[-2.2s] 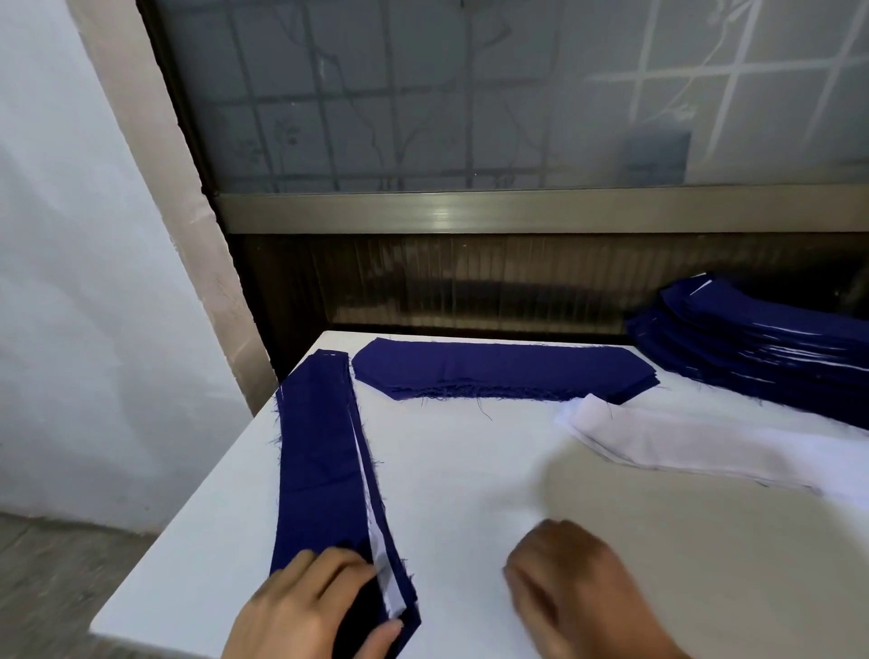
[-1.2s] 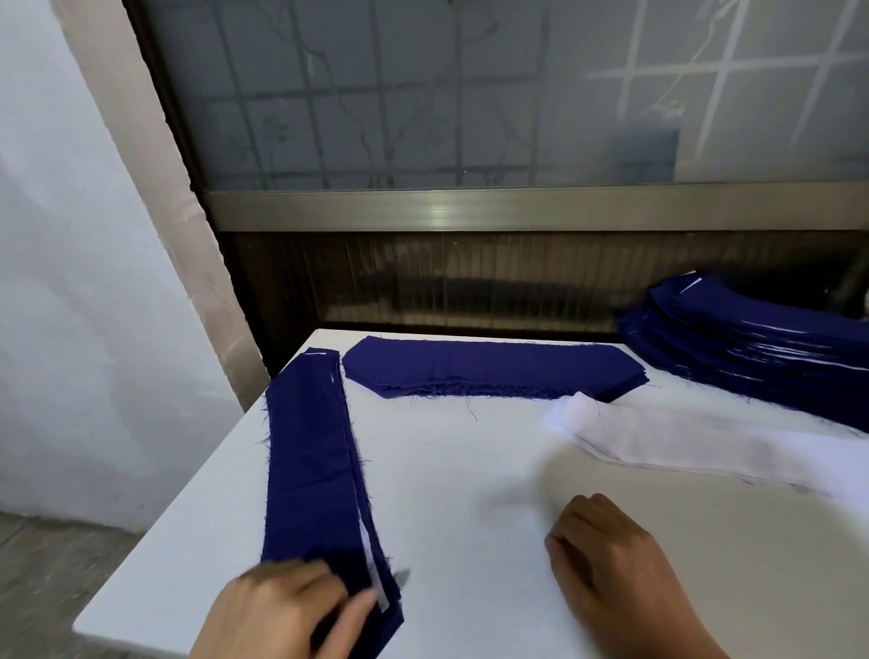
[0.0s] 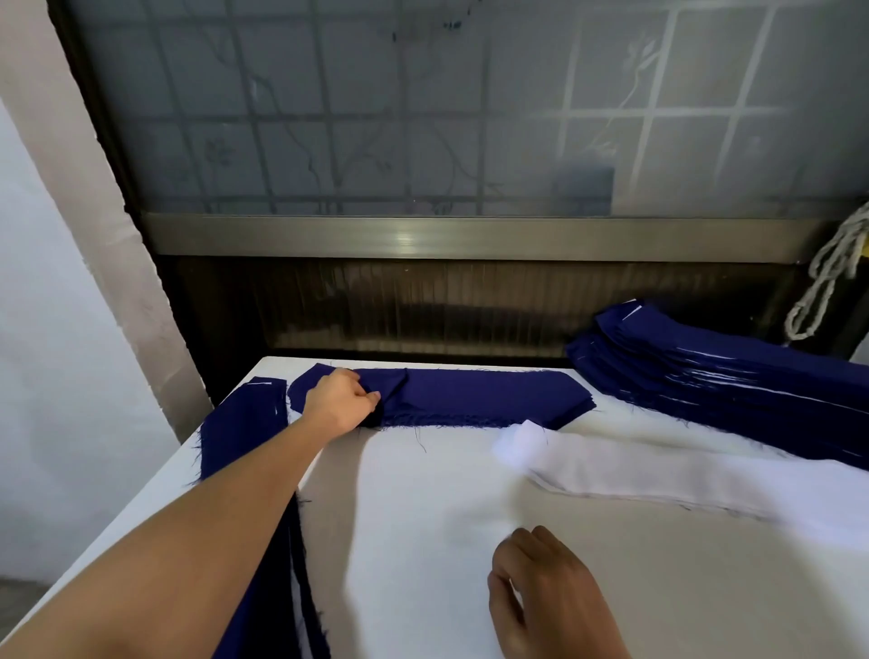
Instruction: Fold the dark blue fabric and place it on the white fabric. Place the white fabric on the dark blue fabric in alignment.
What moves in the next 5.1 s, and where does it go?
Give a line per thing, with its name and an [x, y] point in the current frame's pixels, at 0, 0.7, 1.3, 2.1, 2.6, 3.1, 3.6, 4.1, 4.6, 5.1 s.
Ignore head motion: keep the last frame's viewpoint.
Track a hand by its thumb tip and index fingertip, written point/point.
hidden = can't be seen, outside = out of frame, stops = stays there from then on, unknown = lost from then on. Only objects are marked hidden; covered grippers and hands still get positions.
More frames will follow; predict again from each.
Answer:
dark blue fabric strip: [455, 394] [501, 469] [469, 530] [579, 554] [571, 525] stops
white fabric strip: [686, 476] [686, 476] [686, 476] [686, 476] [686, 476] [670, 467] [675, 469] [676, 460] [566, 482] [557, 483]
left hand: [381, 394]/[371, 411] [490, 541]/[481, 526] [405, 478]/[389, 466] [411, 464]/[405, 461] [424, 484]/[419, 495] [427, 480]/[423, 494] [427, 480]/[423, 493] [427, 463]/[422, 483] [437, 476]/[436, 494] [415, 452]/[416, 479]
right hand: [501, 594]/[516, 597] [518, 569]/[522, 491] [564, 541]/[542, 530] [775, 564]/[778, 516] [570, 441]/[562, 446] [575, 450]/[573, 453] [580, 454]/[571, 456] [570, 443]/[561, 442] [461, 488]/[455, 465] [612, 501]/[592, 454]

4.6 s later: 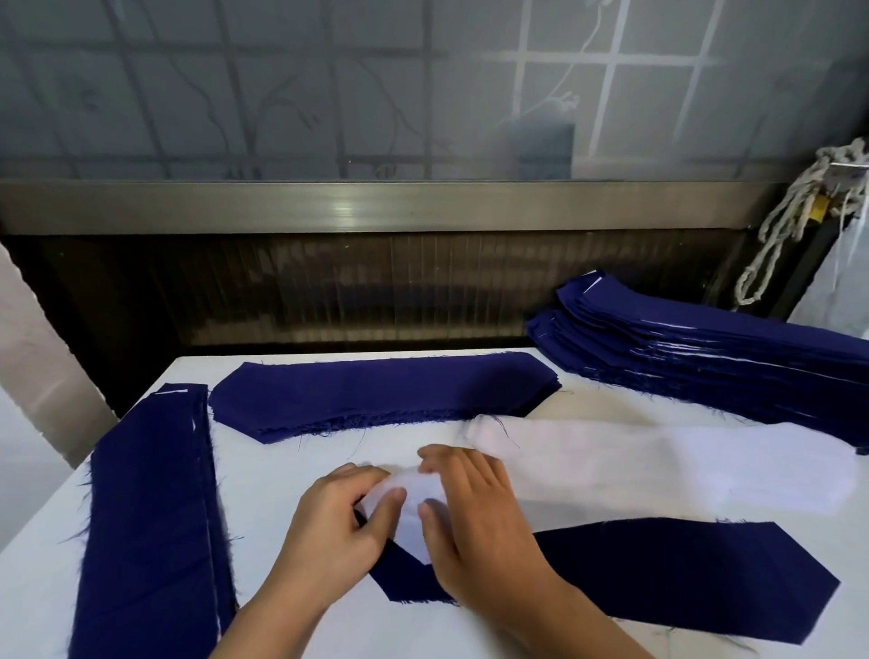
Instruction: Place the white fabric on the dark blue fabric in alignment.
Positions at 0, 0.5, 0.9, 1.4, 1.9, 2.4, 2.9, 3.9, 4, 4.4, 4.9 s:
white fabric strip: [557, 496] [539, 488] [563, 505] [574, 553] [575, 550] [577, 554] [632, 567] stops
white fabric strip: [665, 455] [665, 455] [665, 455] [665, 455] [665, 455] [665, 455] [665, 455] [581, 503] [580, 503] [543, 512] [587, 534]
left hand: [398, 489]/[398, 512] [370, 465]/[373, 496] [370, 470]/[330, 514] [380, 497]/[351, 529] [378, 504]/[362, 521] [372, 504]/[376, 478] [370, 499]/[377, 501] [407, 492]/[411, 511] [402, 505]/[416, 509] [380, 479]/[390, 491] [379, 481]/[373, 488]
right hand: [427, 503]/[418, 477] [593, 494]/[568, 444] [798, 500]/[807, 470] [787, 563]/[777, 534] [789, 564]/[785, 547] [671, 490]/[662, 464] [552, 439]/[541, 432] [433, 532]/[428, 516] [436, 518]/[425, 492] [623, 509]/[603, 451] [829, 525]/[842, 501]

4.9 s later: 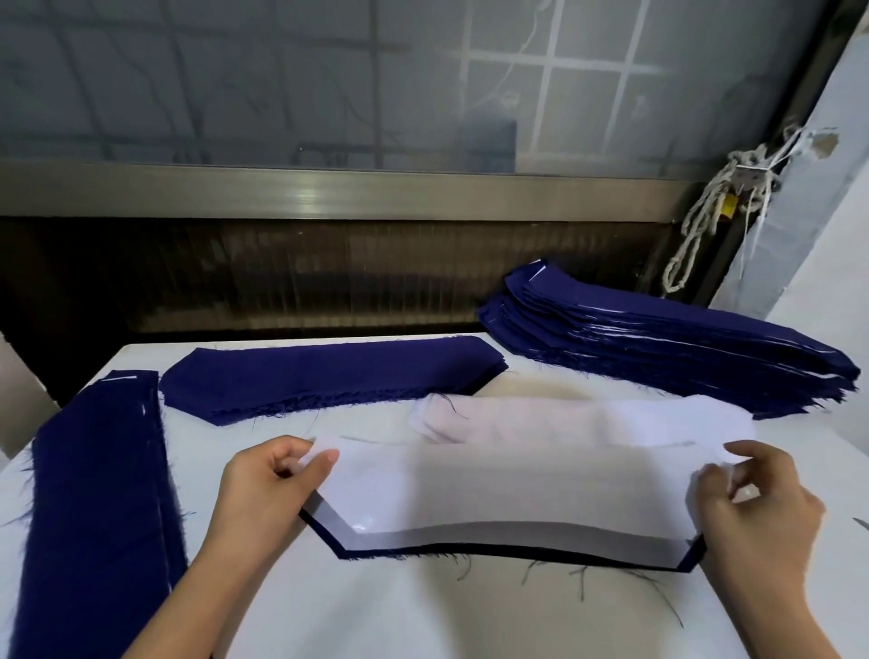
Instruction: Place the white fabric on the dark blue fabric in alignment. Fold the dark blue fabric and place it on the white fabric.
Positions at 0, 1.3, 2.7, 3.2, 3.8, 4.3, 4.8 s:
white fabric strip: [509, 485] [518, 511] [501, 508] [501, 508] [501, 508] [501, 508] hidden
dark blue fabric strip: [333, 375] [333, 375] [360, 370] [376, 367] [386, 404] [505, 453] [513, 506]
left hand: [331, 455]/[325, 461] [295, 463]/[291, 446] [277, 370]/[261, 367] [345, 412]/[340, 394] [295, 400]/[311, 385] [333, 401]/[339, 405] [321, 455]/[314, 482]
right hand: [715, 473]/[724, 453] [699, 515]/[710, 493] [686, 505]/[696, 493] [505, 450]/[507, 427] [514, 414]/[494, 397] [696, 479]/[685, 470] [707, 497]/[734, 536]

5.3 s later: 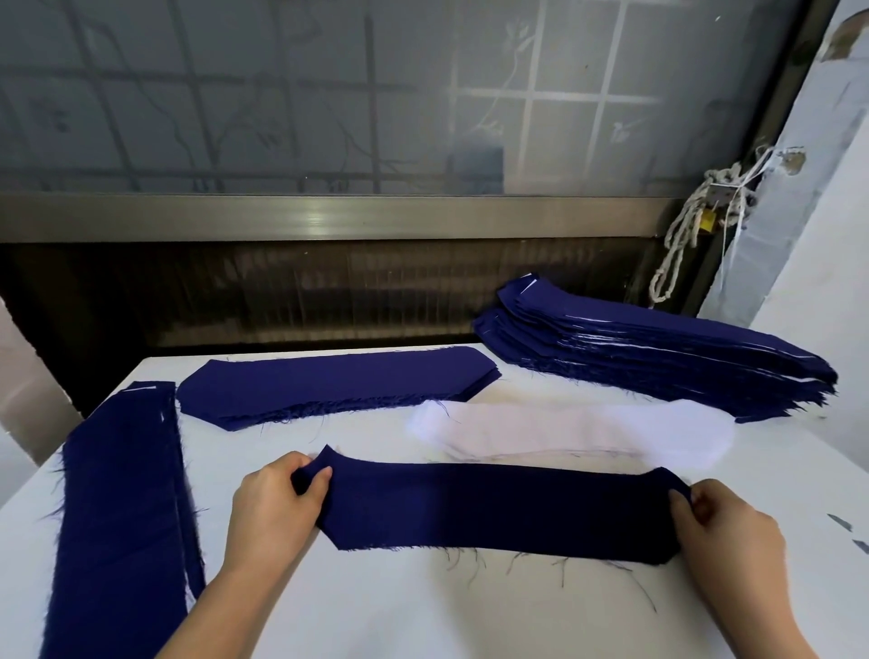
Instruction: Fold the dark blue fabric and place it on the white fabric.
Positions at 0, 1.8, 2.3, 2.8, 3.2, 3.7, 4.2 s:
dark blue fabric strip: [496, 507] [161, 555] [119, 550] [115, 507] stops
left hand: [321, 466]/[318, 480] [137, 402]/[108, 369] [164, 401]/[137, 363] [203, 384]/[201, 386] [230, 393]/[223, 399] [236, 392]/[229, 400] [260, 383]/[255, 400]

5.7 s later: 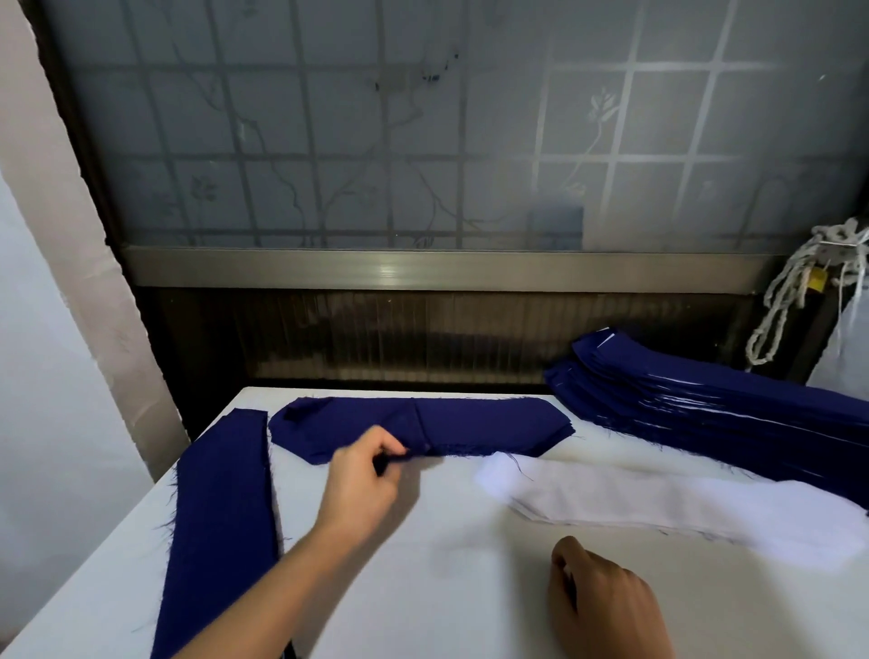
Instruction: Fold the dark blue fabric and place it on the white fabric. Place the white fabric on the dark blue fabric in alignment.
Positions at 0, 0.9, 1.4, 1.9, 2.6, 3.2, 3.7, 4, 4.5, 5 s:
dark blue fabric strip: [441, 425] [485, 528] [551, 546] [554, 572] [542, 575] stops
white fabric strip: [672, 500] [672, 500] [672, 500] [672, 500] [647, 497] [656, 497] [636, 487] [564, 516] [543, 516] [554, 545]
left hand: [395, 460]/[402, 453] [396, 466]/[411, 456] [375, 467]/[376, 467] [390, 507]/[391, 476] [407, 505]/[411, 513] [406, 503]/[410, 513] [412, 470]/[420, 506] [440, 496]/[447, 508] [413, 479]/[420, 481] [401, 487]/[383, 508]
right hand: [554, 573]/[563, 575] [590, 553]/[575, 552] [747, 551]/[771, 542] [768, 598]/[756, 546] [562, 475]/[552, 474] [578, 479]/[571, 484] [549, 481]/[542, 480] [465, 529]/[456, 524] [607, 531]/[593, 480] [713, 533]/[738, 511]

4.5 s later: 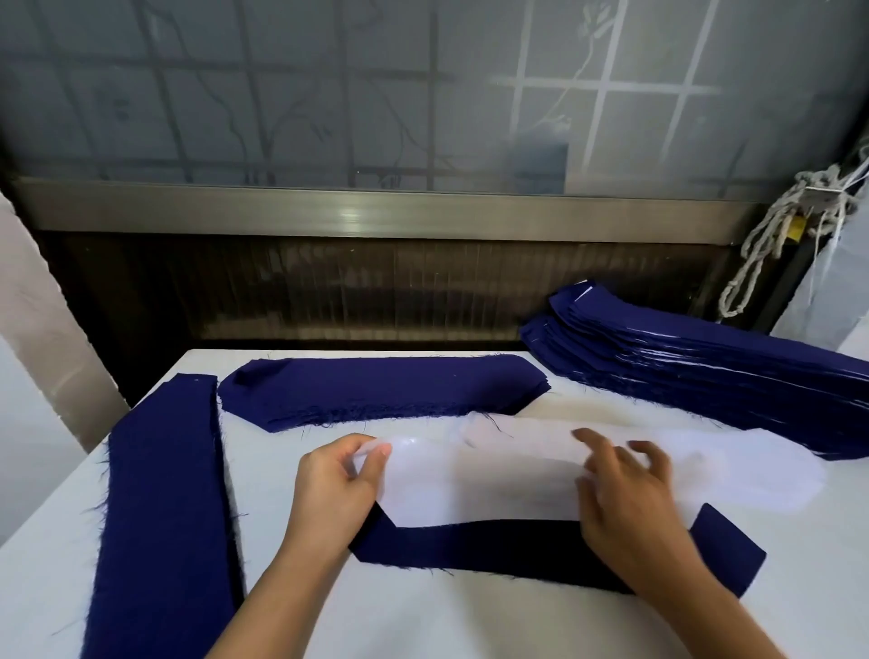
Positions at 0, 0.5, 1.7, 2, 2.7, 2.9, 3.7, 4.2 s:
white fabric strip: [530, 482] [539, 509] [540, 529] [544, 533] [534, 528] stops
white fabric strip: [686, 455] [686, 455] [686, 455] [686, 455] [637, 451] [639, 451] [550, 473] [511, 470]
left hand: [383, 444]/[390, 446] [370, 453]/[351, 477] [346, 479]/[352, 462] [349, 464]/[354, 466] [367, 465]/[368, 478] [368, 463]/[368, 477] [437, 475]/[426, 481] [378, 434]/[380, 462]
right hand: [587, 489]/[574, 437] [693, 486]/[718, 463] [747, 534]/[742, 496] [762, 515]/[759, 493] [539, 436]/[533, 442] [547, 441]/[539, 445] [441, 485]/[439, 489] [581, 500]/[558, 449]

